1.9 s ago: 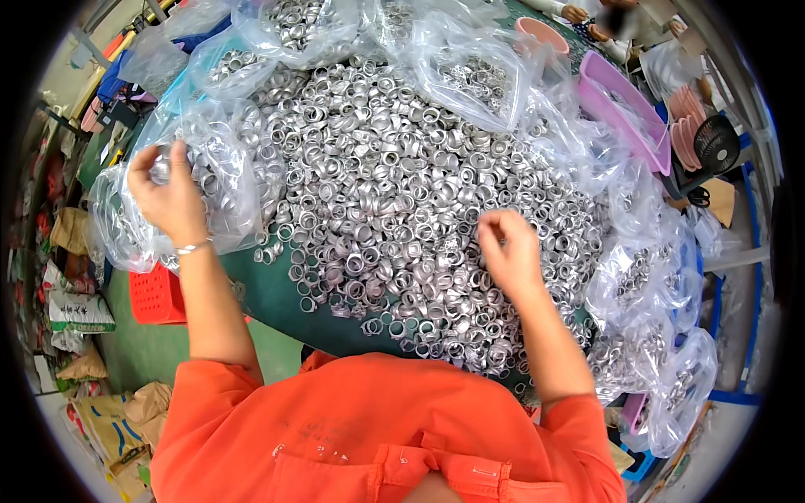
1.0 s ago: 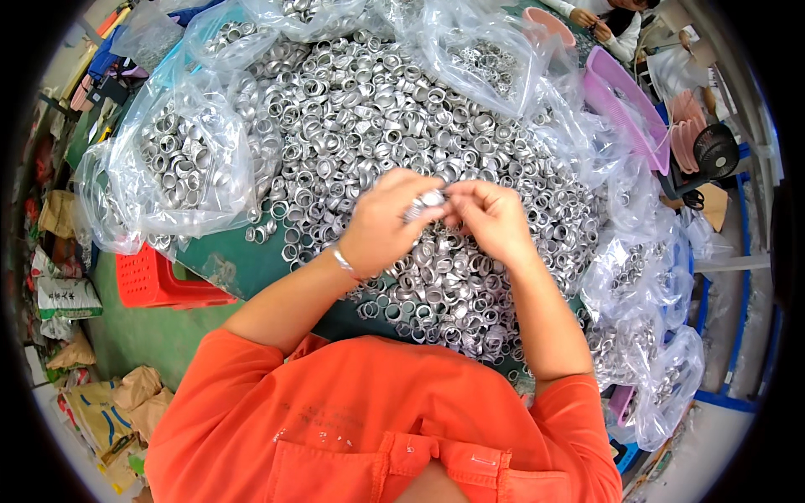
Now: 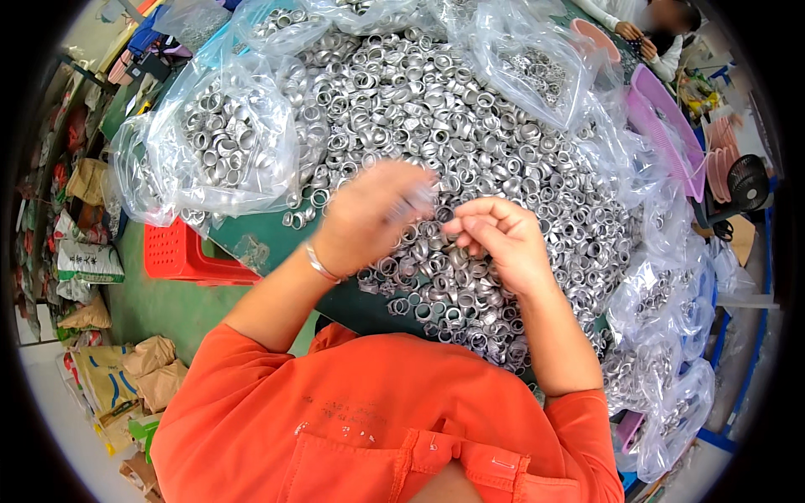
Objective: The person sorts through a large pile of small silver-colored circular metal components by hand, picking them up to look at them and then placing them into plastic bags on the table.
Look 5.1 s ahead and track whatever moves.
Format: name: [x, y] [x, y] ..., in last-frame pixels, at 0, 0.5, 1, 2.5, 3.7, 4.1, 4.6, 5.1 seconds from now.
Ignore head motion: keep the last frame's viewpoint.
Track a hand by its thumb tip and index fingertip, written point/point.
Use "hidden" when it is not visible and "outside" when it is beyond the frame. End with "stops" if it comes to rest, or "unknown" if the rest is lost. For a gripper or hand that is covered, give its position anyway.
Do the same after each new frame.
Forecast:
silver metal ring: [420, 197] [353, 100] [432, 86] hidden hidden hidden hidden hidden
silver metal ring: hidden hidden hidden hidden [571, 291] [565, 307] [516, 294] [495, 269]
left hand: [424, 210]/[427, 178] [365, 98]/[360, 81] [465, 94]/[453, 88] [479, 219]/[489, 192] [483, 247]/[491, 229] [501, 287]/[516, 262] [511, 305]/[526, 286] [491, 270]/[504, 260]
right hand: [468, 221]/[458, 211] [479, 236]/[473, 230] [523, 264]/[518, 259] [684, 413]/[680, 408] [574, 292]/[578, 287] [564, 303]/[570, 291] [539, 298]/[537, 286] [598, 252]/[600, 250]

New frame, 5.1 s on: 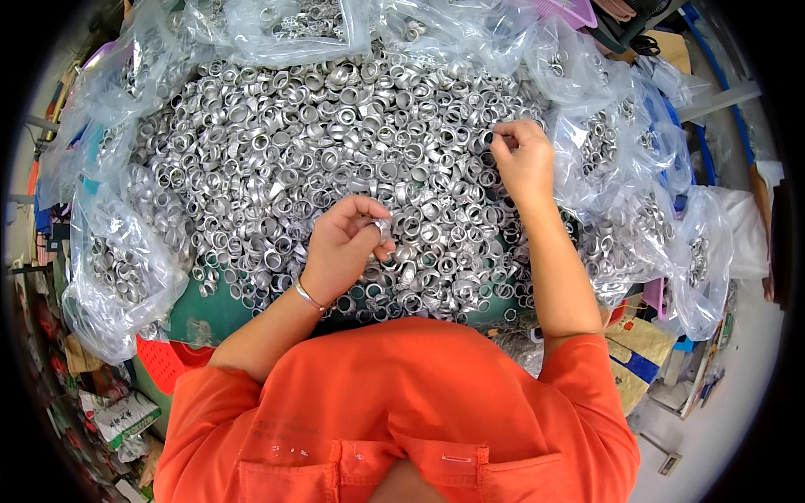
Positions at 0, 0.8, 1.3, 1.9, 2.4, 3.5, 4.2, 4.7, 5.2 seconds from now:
silver metal ring: [381, 228] [297, 176] hidden hidden hidden hidden hidden hidden hidden
silver metal ring: hidden hidden [448, 206] [388, 233] [413, 252] hidden hidden hidden hidden
silver metal ring: hidden hidden hidden hidden [434, 247] [584, 238] hidden hidden hidden
left hand: [378, 231]/[384, 214] [309, 174]/[294, 162] [107, 138]/[97, 134] [382, 223]/[389, 221] [438, 263]/[440, 227] [427, 228]/[435, 184] [383, 220]/[387, 201] [460, 209]/[468, 204] [489, 193]/[487, 190]
right hand: [498, 138]/[499, 134] [495, 142]/[487, 130] [452, 203]/[450, 196] [504, 170]/[505, 160] [443, 236]/[438, 219] [609, 205]/[596, 205] [512, 210]/[518, 202] [537, 207]/[533, 199] [513, 222]/[513, 213]

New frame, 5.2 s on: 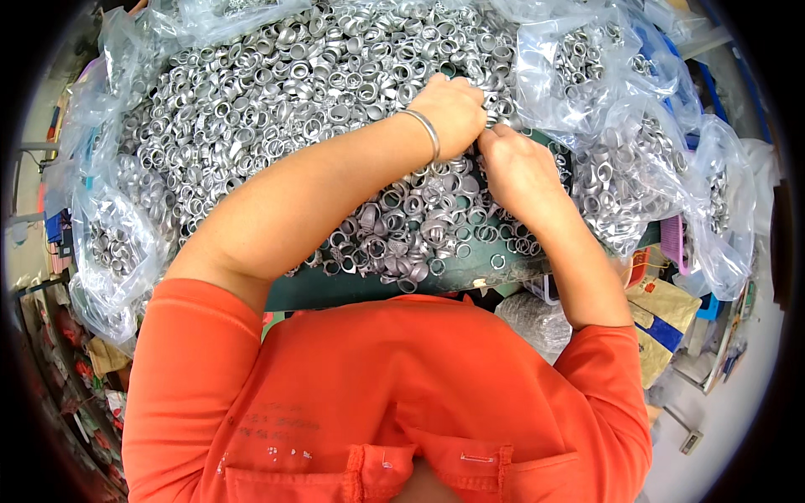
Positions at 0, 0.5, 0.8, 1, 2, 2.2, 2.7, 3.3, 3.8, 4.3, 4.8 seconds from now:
silver metal ring: hidden [471, 145] [465, 154] [434, 159] hidden hidden hidden hidden hidden hidden hidden
silver metal ring: hidden hidden hidden hidden hidden [387, 81] [347, 144] hidden hidden hidden hidden
left hand: [462, 129]/[462, 126] [325, 111]/[324, 110] [371, 144]/[365, 141] [418, 180]/[416, 171] [303, 186]/[301, 172] [284, 173]/[289, 159] [314, 149]/[305, 118] [303, 176]/[294, 147] stops
right hand: [492, 157]/[491, 147] [484, 152]/[476, 137] [476, 161]/[478, 152] [444, 173]/[446, 162] [398, 78]/[390, 72] [401, 83]/[389, 73] [338, 101]/[329, 124] outside [437, 38]/[432, 37] [443, 18]/[438, 15] outside

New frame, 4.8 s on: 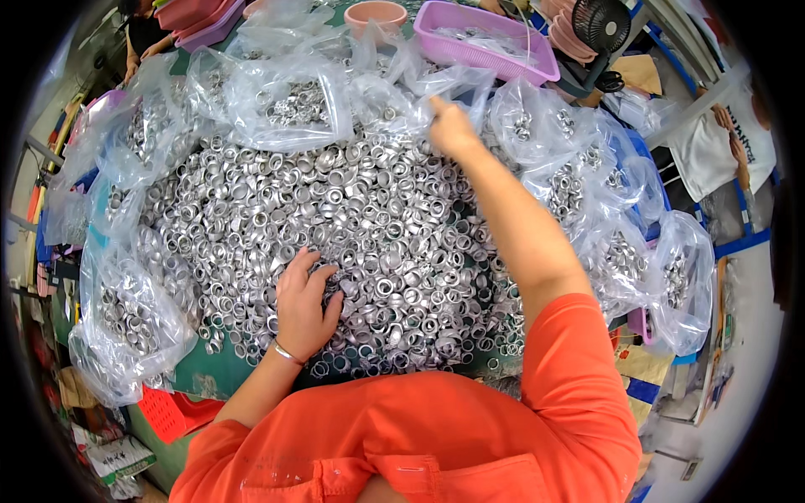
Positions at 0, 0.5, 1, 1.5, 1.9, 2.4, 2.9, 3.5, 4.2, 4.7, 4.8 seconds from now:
silver metal ring: hidden hidden hidden hidden [474, 157] [364, 259] [230, 142] hidden hidden hidden hidden
left hand: [334, 294]/[331, 270] [335, 293]/[333, 269] [372, 280]/[371, 254] [383, 282]/[378, 248] [366, 259]/[377, 254] [358, 241]/[376, 239] [227, 118]/[232, 114] [242, 44]/[239, 37] [326, 259]/[321, 237] [329, 263]/[321, 255] [331, 267]/[322, 264]
right hand: [440, 116]/[433, 99] [454, 135]/[450, 132] [421, 223]/[432, 225] [425, 169]/[433, 166] [469, 159]/[476, 151] [393, 225]/[391, 220] [426, 172]/[430, 168] [422, 169]/[428, 167] [600, 146]/[601, 136] [469, 168]/[470, 166] [474, 169]/[474, 165]

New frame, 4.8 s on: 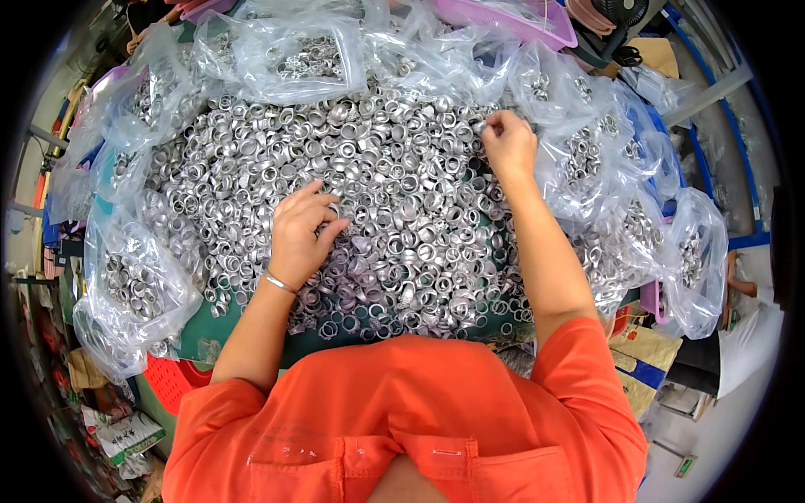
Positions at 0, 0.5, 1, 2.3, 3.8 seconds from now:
silver metal ring: [489, 124] [453, 174] [431, 221] [461, 254] hidden
left hand: [342, 223]/[332, 220] [368, 230]/[351, 186] [357, 230]/[356, 218] [360, 212]/[365, 185] [375, 240]/[376, 233]
right hand: [490, 129]/[490, 124] [451, 169]/[454, 160] [428, 221]/[421, 208] [478, 249]/[465, 238] [479, 228]/[471, 221]

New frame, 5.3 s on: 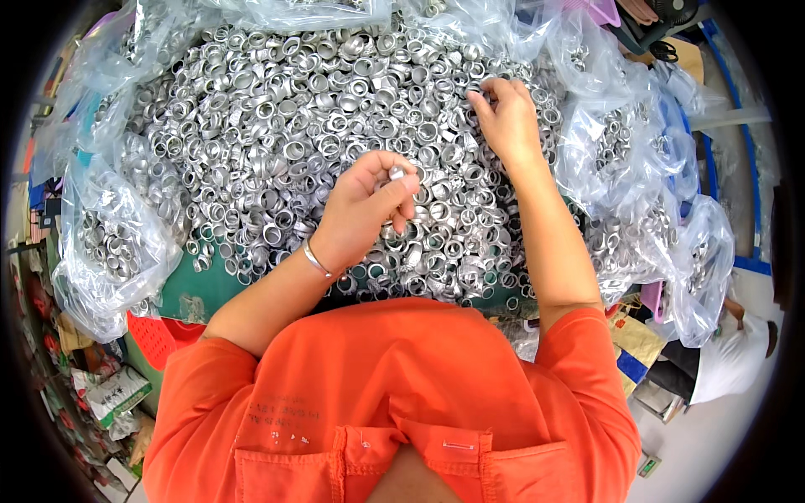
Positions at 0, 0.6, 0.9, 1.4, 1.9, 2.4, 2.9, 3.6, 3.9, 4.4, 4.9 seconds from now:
silver metal ring: [398, 175] [381, 180] [363, 171] [391, 194] [396, 188] [364, 196] [367, 193] [389, 200] [417, 216] [407, 191] [388, 198]
silver metal ring: hidden [413, 172] [371, 202] hidden hidden hidden hidden hidden hidden [395, 214] [374, 218]
silver metal ring: hidden hidden [484, 94] [420, 189] hidden hidden hidden hidden hidden hidden hidden
left hand: [408, 178]/[412, 173] [411, 187]/[403, 169] [386, 170]/[384, 166] [419, 193]/[416, 195] [419, 187]/[423, 186] [381, 202]/[390, 185] [386, 200]/[394, 182] [414, 211]/[417, 197] [442, 229]/[444, 204] [384, 161]/[421, 165] [387, 179]/[403, 186]
right hand: [480, 96]/[487, 91] [472, 106]/[468, 98] [485, 97]/[484, 87] [443, 183]/[433, 173] [648, 201]/[650, 187] [529, 147]/[528, 145] [563, 127]/[565, 120] [481, 194]/[478, 185] [473, 208]/[469, 199] [451, 252]/[451, 228] [651, 206]/[658, 203]

